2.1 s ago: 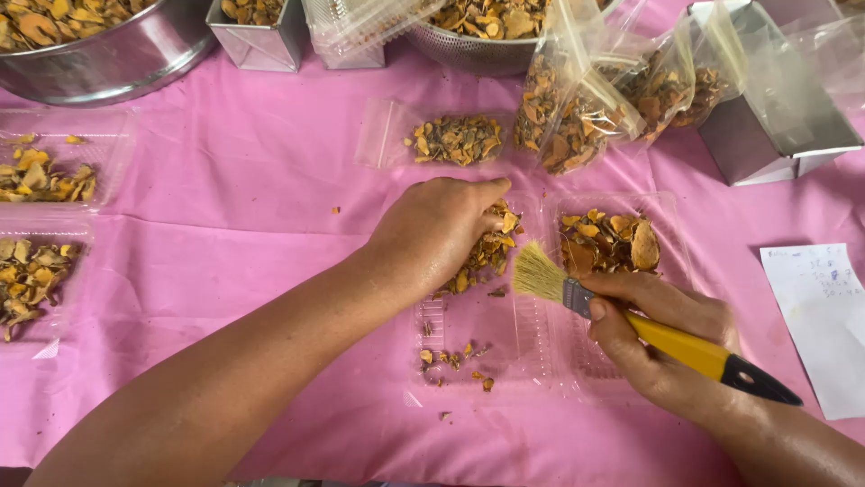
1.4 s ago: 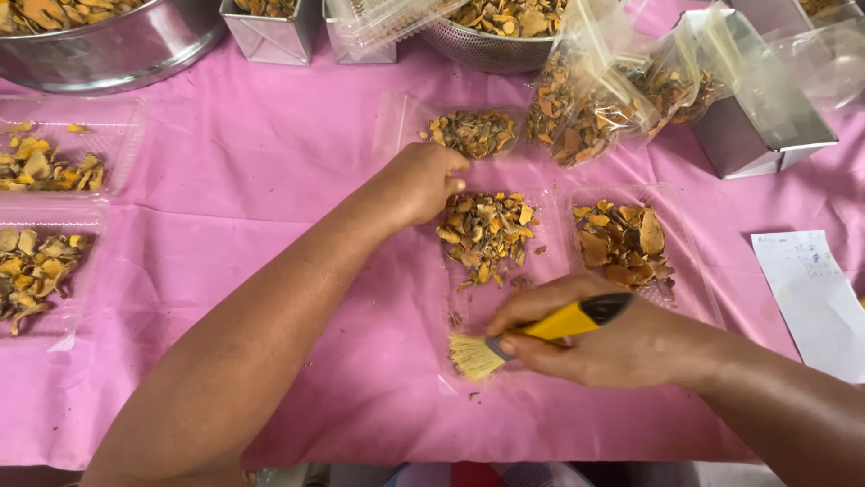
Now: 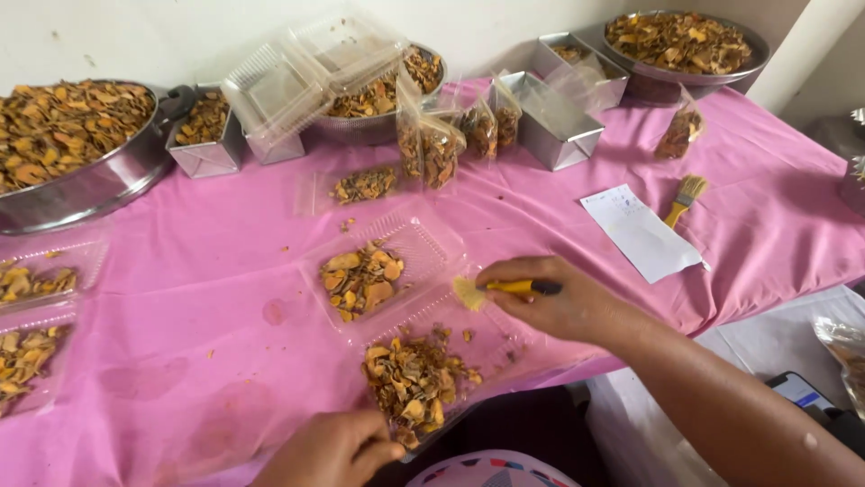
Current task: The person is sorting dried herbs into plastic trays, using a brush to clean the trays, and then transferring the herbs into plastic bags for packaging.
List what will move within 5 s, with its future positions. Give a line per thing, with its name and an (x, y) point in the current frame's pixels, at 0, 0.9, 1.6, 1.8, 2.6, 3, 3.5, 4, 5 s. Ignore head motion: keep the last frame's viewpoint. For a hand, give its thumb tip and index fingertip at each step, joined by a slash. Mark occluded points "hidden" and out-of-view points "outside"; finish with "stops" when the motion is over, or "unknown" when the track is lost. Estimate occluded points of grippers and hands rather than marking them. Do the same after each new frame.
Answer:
yellow-handled brush with black tip: (507, 288) (446, 231) (453, 190) (455, 184) (395, 215) (335, 262) (330, 269) stops
open clear plastic clamshell tray: (406, 322) (385, 281) (377, 277) stops
clear plastic zip bag: hidden hidden hidden hidden hidden hidden hidden (536, 96) (561, 95)
left hand: (402, 456)/(384, 458) (475, 338)/(480, 336) (375, 226)/(390, 203) (320, 204)/(346, 186) (293, 204)/(313, 186) (272, 204)/(286, 180) (301, 204)/(302, 187) (301, 203)/(297, 216) (296, 203)/(310, 177)
right hand: (494, 300)/(472, 287) (442, 251)/(424, 235) (450, 217)/(437, 215) (456, 212)/(446, 204) (395, 237)/(389, 227) (347, 273)/(326, 266) (499, 75)/(490, 65) (537, 79)/(526, 67) (578, 93)/(586, 87)

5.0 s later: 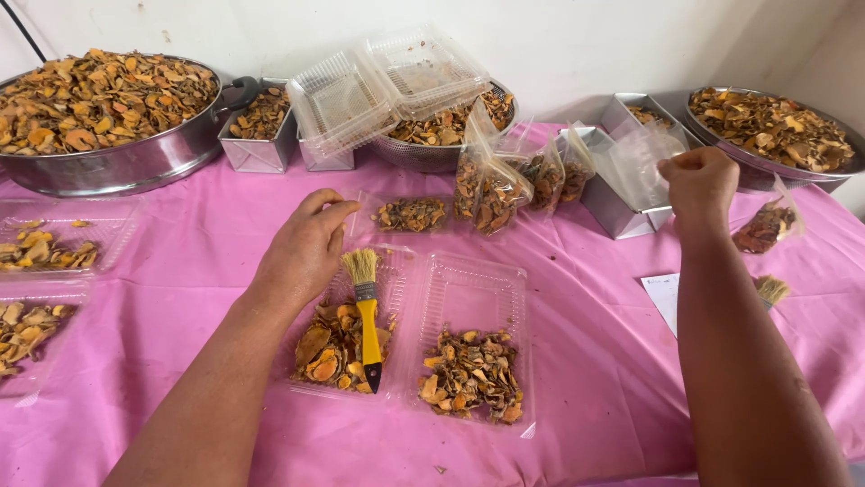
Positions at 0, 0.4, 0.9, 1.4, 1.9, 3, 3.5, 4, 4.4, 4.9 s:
clear plastic zip bag: (639, 165) (644, 164) (468, 175) (458, 210) (462, 225) (436, 247) (440, 250) (432, 254) (427, 252) (434, 261)
left hand: (339, 229)/(360, 204) (345, 230)/(362, 205) (454, 210)/(430, 159) (441, 243)/(450, 221) (425, 244)/(431, 227) (420, 303)/(433, 184) (416, 296)/(441, 194) (406, 288)/(439, 197) (398, 278)/(436, 195) (436, 267)/(462, 212)
right hand: (659, 167)/(670, 163) (672, 188)/(670, 169) (516, 203)/(499, 186) (504, 214)/(533, 157) (521, 201)/(495, 200) (476, 234)/(474, 210) (468, 248)/(475, 240) (461, 273)/(476, 228) (468, 249)/(462, 245) (470, 261)/(465, 255)

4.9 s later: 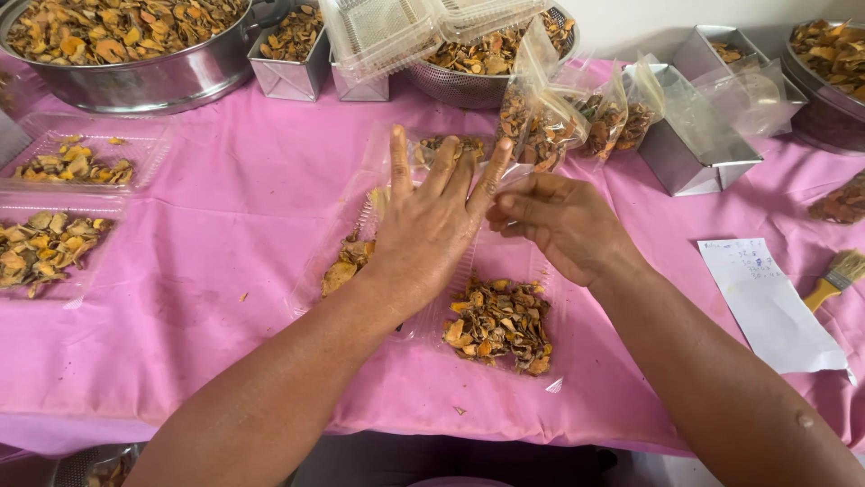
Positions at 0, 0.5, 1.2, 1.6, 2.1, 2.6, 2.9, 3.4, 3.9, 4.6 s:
clear plastic zip bag: (466, 200) (472, 203) (466, 218) (456, 189) (457, 192) (456, 206) (454, 200) (457, 188) (395, 229) (452, 239)
left hand: (467, 207)/(503, 145) (456, 248)/(490, 133) (477, 286)/(479, 158) (455, 240)/(459, 138) (443, 247)/(468, 131) (447, 253)/(461, 126) (468, 260)/(464, 128) (483, 250)/(446, 103) (454, 171)/(349, 47) (436, 320)/(469, 177)
right hand: (506, 203)/(500, 196) (537, 182)/(486, 157) (545, 164)/(472, 185) (542, 242)/(532, 249) (487, 290)/(470, 285) (528, 204)/(519, 175) (486, 181)/(473, 147) (506, 164)/(465, 130) (524, 227)/(510, 201) (501, 222)/(505, 181)

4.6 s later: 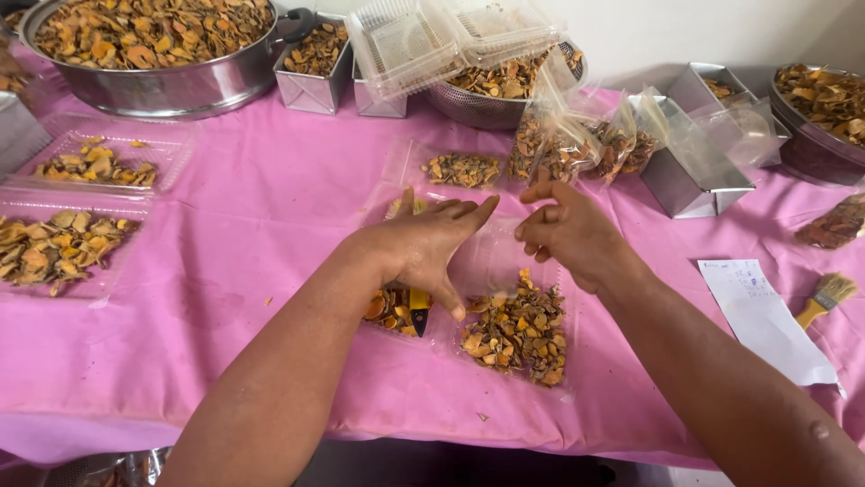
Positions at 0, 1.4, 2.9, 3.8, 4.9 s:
clear plastic zip bag: (480, 250) (490, 218) (504, 162) (466, 158) (472, 197)
left hand: (464, 327)/(495, 192) (494, 265)/(502, 120) (498, 241)/(469, 110) (501, 218)/(428, 77) (443, 249)/(454, 148)
right hand: (519, 236)/(522, 197) (512, 207)/(498, 205) (557, 139)/(528, 120) (501, 134)/(509, 99) (507, 318)/(478, 293)

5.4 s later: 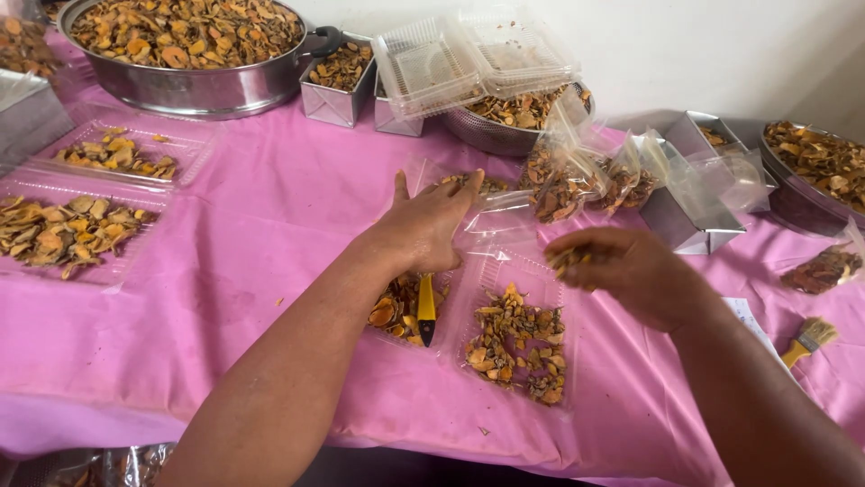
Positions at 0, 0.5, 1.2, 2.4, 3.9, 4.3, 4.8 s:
clear plastic zip bag: (487, 221) (488, 227) (497, 210) (493, 203) (494, 214) (495, 216) (492, 208)
handful of dried herb slices: (568, 260) (543, 222) (518, 192) (472, 231) (470, 238) (472, 241) (471, 232)
left hand: (458, 265)/(477, 179) (462, 273)/(491, 178) (489, 267)/(492, 151) (491, 254)/(470, 127) (493, 263)/(498, 180) (491, 267)/(496, 190) (486, 252)/(490, 173)
right hand: (567, 279)/(552, 246) (528, 232)/(522, 203) (508, 193)/(503, 175) (500, 356)/(479, 302) (553, 220)/(531, 205) (533, 183)/(515, 171) (527, 169)/(512, 161)

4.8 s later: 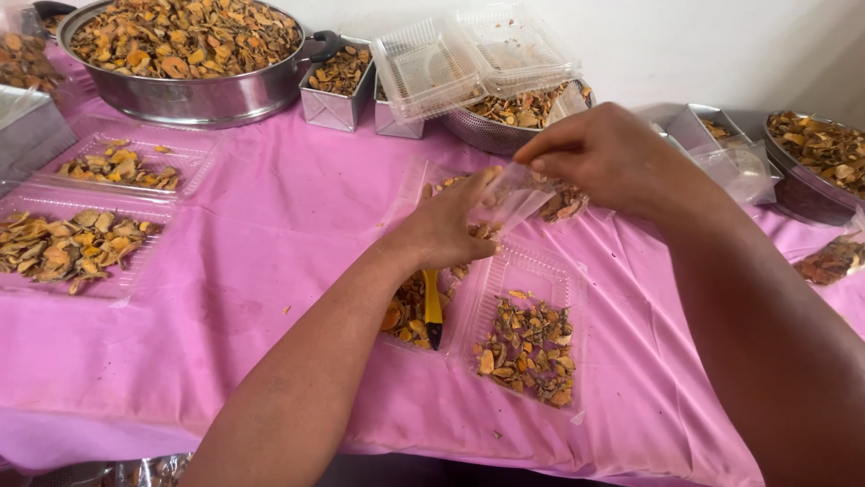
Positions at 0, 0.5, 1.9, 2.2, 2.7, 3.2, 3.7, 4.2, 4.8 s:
clear plastic zip bag: (497, 210) (503, 208) (496, 210) (497, 213) (481, 212) stops
left hand: (493, 254)/(494, 175) (502, 255)/(499, 159) (496, 254)/(482, 152) (493, 259)/(485, 154) (495, 215)/(484, 136) (465, 183)/(471, 176) (464, 183)/(471, 170) stops
right hand: (532, 170)/(517, 163) (532, 368)/(510, 310) (531, 195)/(530, 169) (523, 196)/(508, 184) (517, 179)/(518, 188) (591, 176)/(583, 167) (512, 349)/(493, 319) (537, 312)/(522, 302) (521, 157)/(521, 126)

